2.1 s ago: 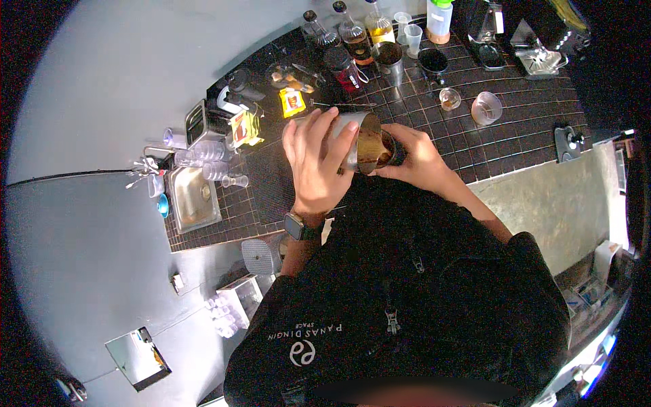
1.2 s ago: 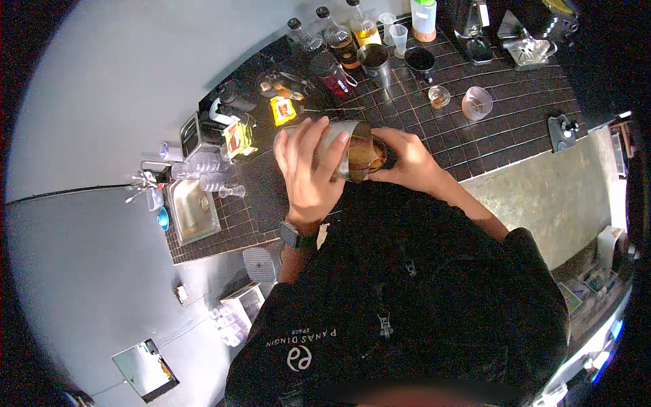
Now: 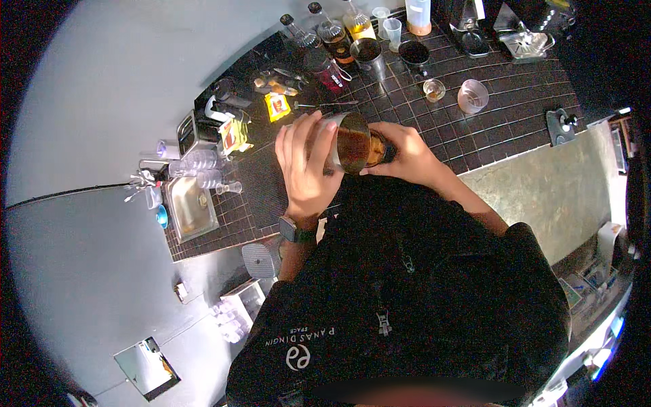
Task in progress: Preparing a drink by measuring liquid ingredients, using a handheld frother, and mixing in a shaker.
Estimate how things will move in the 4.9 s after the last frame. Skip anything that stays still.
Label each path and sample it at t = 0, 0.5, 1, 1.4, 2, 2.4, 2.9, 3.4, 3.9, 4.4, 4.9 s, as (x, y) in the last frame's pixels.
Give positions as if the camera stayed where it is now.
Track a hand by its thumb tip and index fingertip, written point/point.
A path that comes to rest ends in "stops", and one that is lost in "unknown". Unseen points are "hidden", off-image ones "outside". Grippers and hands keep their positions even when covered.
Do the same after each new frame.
steel shaker tin: (336, 142) (332, 139) (308, 150) (318, 158) (320, 154) (318, 154) (318, 152) (315, 152) (336, 139) stops
small clear shot glass: (379, 149) (378, 146) (406, 116) (421, 125) stops
small clear shot glass: (433, 91) (433, 91) (433, 91) (433, 91) (433, 91) (433, 91) (434, 90) (442, 96) (388, 150) stops
left hand: (331, 152)/(333, 122) (341, 155)/(310, 116) (339, 162)/(277, 136) (350, 168)/(281, 140) (349, 166)/(287, 137) (344, 165)/(288, 138) (345, 166)/(289, 135) (344, 161)/(284, 135) (344, 152)/(325, 114) (341, 150)/(352, 116) (342, 148)/(358, 117)
right hand: (365, 174)/(366, 127) (367, 172)/(367, 125) (398, 137)/(405, 103) (412, 137)/(419, 113) (413, 138)/(421, 116) (432, 138)/(443, 115) (425, 99)/(442, 85) (432, 104)/(448, 88) (392, 166)/(391, 122) (385, 165)/(386, 121) (380, 163)/(385, 124)

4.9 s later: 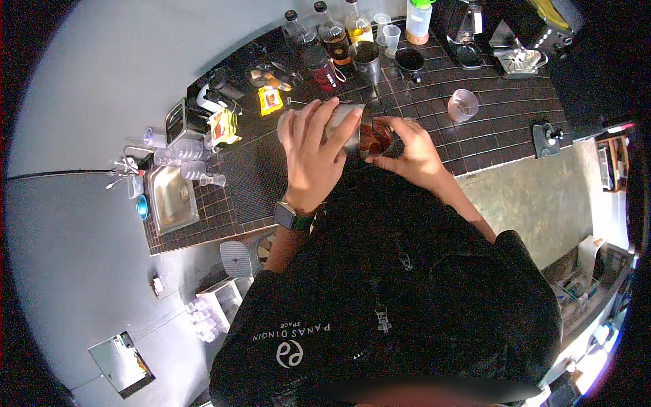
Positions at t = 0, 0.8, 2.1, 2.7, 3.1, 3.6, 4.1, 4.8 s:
steel shaker tin: (328, 129) (326, 132) (330, 136) (341, 65) outside outside (398, 22) (284, 170)
small clear shot glass: (381, 137) (379, 141) (382, 153) (388, 119) (416, 59) (419, 59) (414, 74) (443, 137)
left hand: (335, 142)/(356, 110) (339, 145)/(359, 117) (339, 148)/(370, 132) (350, 96)/(402, 97) (372, 18)/(449, 33) (372, 15)/(451, 38) (379, 31)/(453, 66) (307, 171)/(271, 160)
right hand: (371, 160)/(379, 122) (370, 165)/(376, 125) (370, 173)/(374, 130) (370, 135)/(380, 94) (387, 83)/(399, 38) (395, 77)/(404, 32) (394, 95)/(404, 54) (433, 149)/(445, 127)

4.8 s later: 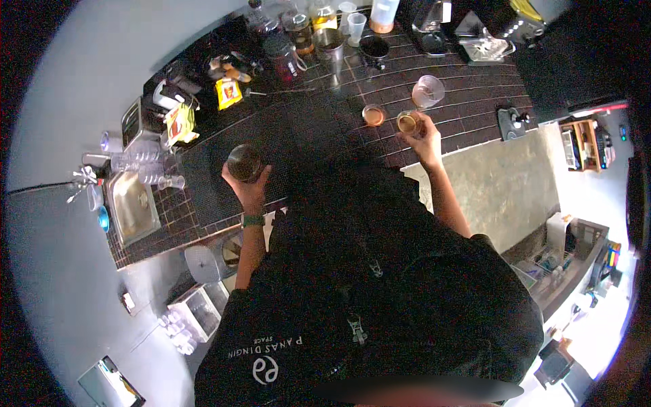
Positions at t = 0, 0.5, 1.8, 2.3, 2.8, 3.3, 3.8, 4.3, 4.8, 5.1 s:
steel shaker tin: (245, 165) (268, 154) (232, 149) (224, 187) (285, 169) (325, 91) (315, 71) (314, 58) stops
small clear shot glass: (410, 123) (402, 122) (403, 119) (397, 121) stops
left hand: (270, 165)/(232, 155) (292, 160)/(253, 140) (272, 156)/(225, 127) (253, 201)/(235, 164) (266, 199)/(264, 157) (249, 194)/(247, 166) (248, 197)/(246, 171) (247, 197)/(246, 171) (246, 195)/(244, 168) (249, 186)/(243, 166)
right hand: (399, 135)/(411, 113) (394, 130)/(405, 113) (400, 135)/(415, 121) (302, 194)/(307, 159) (288, 180)/(319, 152) (320, 98)/(358, 83) (311, 85)/(341, 71) (313, 76)/(336, 64) (314, 101)/(330, 88) (335, 168)/(343, 158)

